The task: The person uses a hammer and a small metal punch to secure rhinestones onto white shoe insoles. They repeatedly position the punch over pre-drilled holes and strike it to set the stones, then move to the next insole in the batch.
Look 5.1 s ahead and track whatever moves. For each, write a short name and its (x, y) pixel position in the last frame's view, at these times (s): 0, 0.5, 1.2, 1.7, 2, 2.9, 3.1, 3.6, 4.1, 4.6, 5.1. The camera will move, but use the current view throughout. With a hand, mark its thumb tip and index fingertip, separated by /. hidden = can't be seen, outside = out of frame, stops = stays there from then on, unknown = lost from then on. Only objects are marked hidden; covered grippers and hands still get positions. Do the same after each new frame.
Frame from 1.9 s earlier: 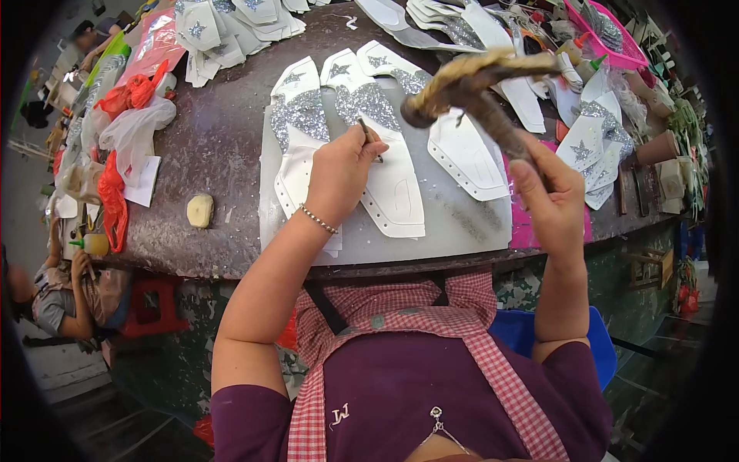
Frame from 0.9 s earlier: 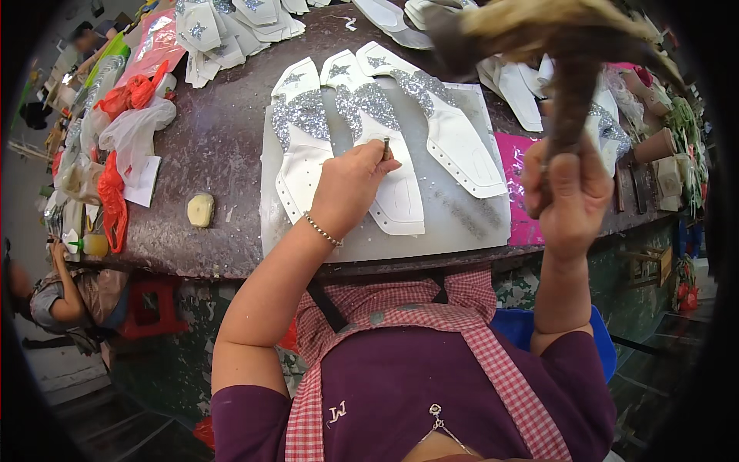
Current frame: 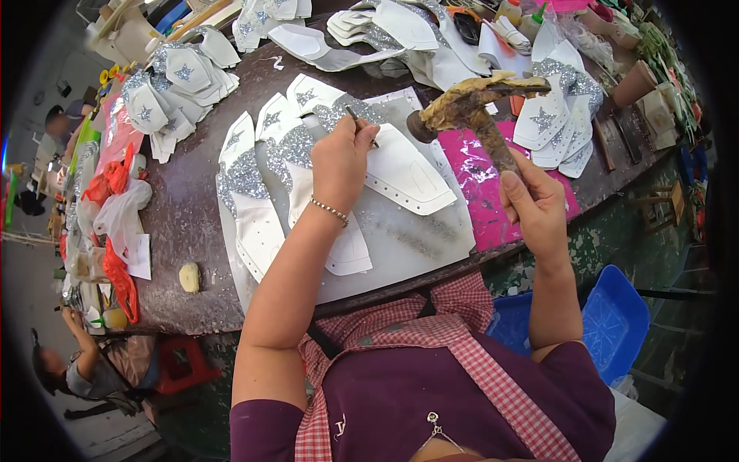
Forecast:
claw hammer with wrapped head: (490, 133) (445, 105) (550, 64) (497, 112) (487, 112) (487, 171) (489, 176) (493, 190) stops
thin metal punch: (361, 126) (377, 124) (380, 132) (377, 143) (381, 142) (191, 179) (174, 183) (113, 199) hidden hidden hidden
white shoe piece with silver glitter: (248, 194) (248, 194) (248, 194) (248, 194) (248, 194) (248, 194) (258, 198) (127, 211) (162, 234) (265, 215) (249, 214)
white shoe piece with silver glitter: (303, 173) (303, 173) (303, 173) (303, 173) (303, 173) (303, 173) (303, 173) (303, 173) (330, 10) (357, 163) (323, 182)
white shoe piece with silver glitter: (382, 136) (382, 136) (382, 136) (382, 136) (382, 136) (382, 136) (382, 136) (327, 178) (329, 7) (342, 161) (317, 177)
left hand: (370, 129)/(364, 133) (382, 131)/(368, 136) (389, 141)/(379, 143) (391, 146)/(378, 152) (392, 148)/(382, 150) (203, 173)/(210, 171) (242, 172)/(225, 182) (124, 182)/(127, 161) (135, 182)/(137, 191) (284, 153)/(271, 143) (249, 176)/(243, 161)
right hand: (503, 175)/(498, 148) (478, 132)/(477, 97) (534, 116)/(522, 85) (516, 156)/(514, 131) (514, 156)/(510, 129) (507, 185)/(508, 162) (389, 134)/(355, 125) (327, 184)/(323, 186) outside (308, 89)/(332, 103) (304, 166)/(323, 126)

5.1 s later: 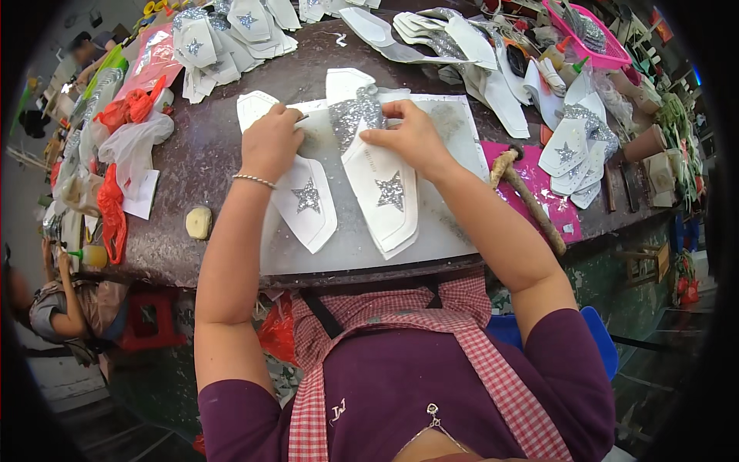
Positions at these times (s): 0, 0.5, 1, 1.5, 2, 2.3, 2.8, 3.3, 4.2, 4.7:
claw hammer with wrapped head: (528, 196) (528, 196) (528, 196) (528, 194) (528, 192) (551, 168) (429, 109) (335, 106) (342, 117) (382, 121)
thin metal punch: hidden hidden hidden hidden (261, 155) (266, 158) (287, 140) (269, 146) (278, 148) (292, 157)
white shoe piece with silver glitter: (290, 169) (276, 162) stops
white shoe piece with silver glitter: (376, 156) (382, 138) (428, 133) (426, 140) stops
white shoe piece with silver glitter: (368, 150) (374, 134) (368, 144) stops
left hand: (300, 131)/(296, 116) (360, 120)/(331, 95) (361, 137)/(338, 111) (263, 153)/(266, 150) (268, 150)/(269, 151) (273, 153)/(273, 156) (295, 148)/(286, 151) (285, 145)/(282, 156) (294, 149)/(290, 155) (299, 157)/(295, 160)
right hand: (363, 136)/(385, 106) (377, 100)/(372, 93) (435, 104)/(429, 89) (470, 156)/(469, 125) (537, 216)/(546, 203) (552, 201)/(549, 205) (451, 153)/(448, 114) (380, 141)/(370, 99) (392, 148)/(381, 104) (416, 157)/(413, 121)

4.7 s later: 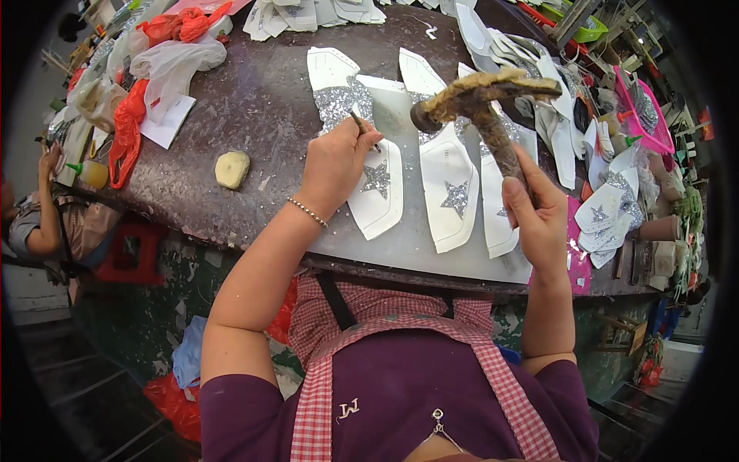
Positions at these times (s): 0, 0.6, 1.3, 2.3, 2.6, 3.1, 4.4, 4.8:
claw hammer with wrapped head: (494, 136) (524, 139) (547, 179) (549, 171) (648, 166) (568, 176) (584, 211) (651, 208)
thin metal punch: (365, 131) (351, 119) (447, 133) (449, 139) (458, 138) (457, 148) (502, 145) (518, 151)
left hand: (373, 133)/(366, 135) (364, 119)/(365, 132) (447, 138)/(438, 139) (454, 143)/(440, 146) (462, 149)/(447, 149) (461, 150)/(448, 151) (500, 149)/(493, 149) (509, 158)/(502, 155)
right hand: (507, 181)/(509, 144) (533, 186)/(538, 148) (552, 221)/(554, 190) (559, 215)/(564, 184) (617, 212)/(625, 172) (572, 221)/(579, 189) (582, 246)/(589, 221) (638, 237)/(645, 204)

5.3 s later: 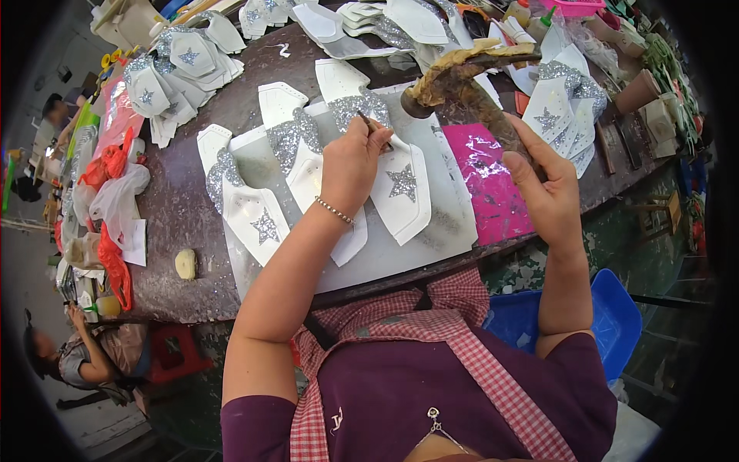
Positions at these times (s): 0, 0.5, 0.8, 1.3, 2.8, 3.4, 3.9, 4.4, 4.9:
claw hammer with wrapped head: (487, 109) (512, 99) (500, 106) (540, 77) (458, 129) (481, 133) (484, 143) (412, 180) (381, 61)
thin metal punch: (374, 129) (396, 128) (385, 132) (388, 135) hidden (216, 251) stops
thicker dark metal punch: hidden hidden hidden hidden hidden (157, 250) (170, 252) (249, 181) (264, 171)
left hand: (386, 130)/(375, 138) (399, 138)/(390, 138) (392, 133)/(385, 140) (397, 138)/(389, 142) (239, 231)/(235, 228) (163, 245)/(162, 238) (180, 247)/(180, 243) (257, 180)/(256, 182) (270, 181)/(265, 184)
right hand: (507, 156)/(505, 118) (498, 138)/(496, 100) (517, 153)/(516, 116) (554, 130)/(549, 88) (477, 178)/(476, 137) (494, 179)/(494, 140) (494, 186)/(491, 148) (426, 219)/(420, 184) (401, 128)/(382, 72)

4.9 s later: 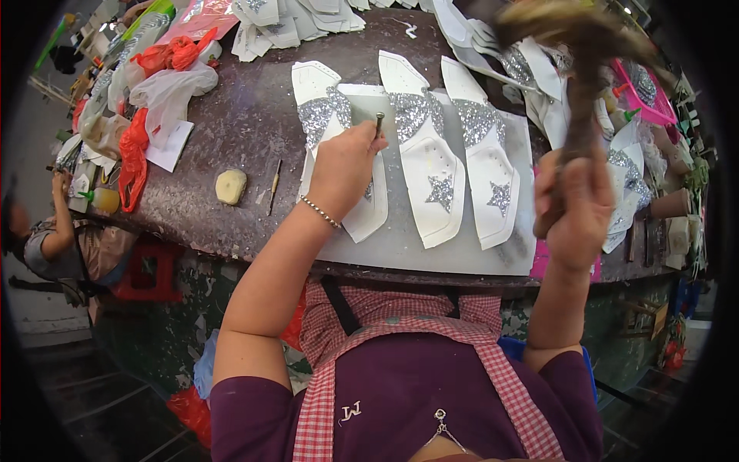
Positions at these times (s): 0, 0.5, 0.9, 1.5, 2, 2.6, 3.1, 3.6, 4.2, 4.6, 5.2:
claw hammer with wrapped head: (581, 110) (497, 127) (490, 133) (492, 135) (504, 133) (497, 159) (600, 116) (490, 161) (568, 146) (486, 176) (461, 175)
thicker dark metal punch: (379, 128) (350, 121) (365, 140) (351, 130) (369, 154) (363, 156) (380, 163) (361, 170) (391, 176) (362, 185) (388, 192)
left hand: (381, 141)/(372, 141) (368, 133)/(364, 143) (370, 147)/(367, 146) (366, 140)/(364, 147) (377, 160)/(370, 158) (374, 164)/(363, 167) (387, 179)/(374, 174) (374, 179)/(361, 183) (391, 191)/(378, 190) (369, 192)/(369, 190) (386, 203)/(374, 204)
right hand: (579, 162)/(569, 114) (508, 171)/(508, 134) (505, 176)/(505, 139) (506, 178)/(507, 141) (515, 180)/(513, 146) (511, 203)/(511, 166) (582, 187)/(572, 127) (506, 207)/(508, 172) (539, 205)/(540, 155) (505, 219)/(505, 183) (494, 220)/(490, 173)

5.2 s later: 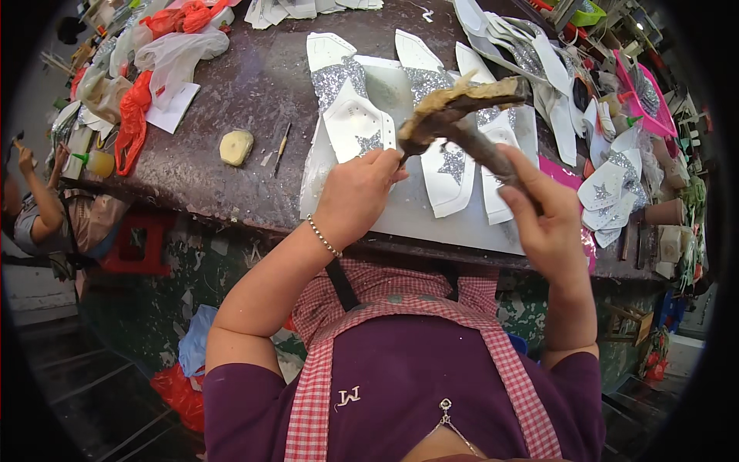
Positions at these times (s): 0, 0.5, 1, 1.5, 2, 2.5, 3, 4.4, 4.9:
claw hammer with wrapped head: (479, 148) (560, 201) (551, 194) (555, 191) (557, 144) (574, 170) (557, 149) (619, 176) (575, 190)
thicker dark metal punch: (402, 162) (408, 121) (453, 104) (467, 121) (483, 131) (463, 129) (479, 142) (470, 156) (453, 156)
left hand: (399, 172)/(387, 172) (423, 126)/(418, 123) (467, 112)/(459, 113) (474, 133)/(464, 128) (482, 138)/(475, 132) (470, 138)/(460, 136) (479, 149)/(471, 142) (472, 169)/(463, 161) (461, 168)/(455, 163)
right hand: (509, 194)/(507, 148) (559, 232)/(562, 206) (553, 225)/(556, 202) (555, 221)/(559, 197) (581, 183)/(582, 158) (576, 205)/(580, 176) (579, 194)/(582, 165) (609, 219)/(612, 184) (575, 228)/(582, 199)

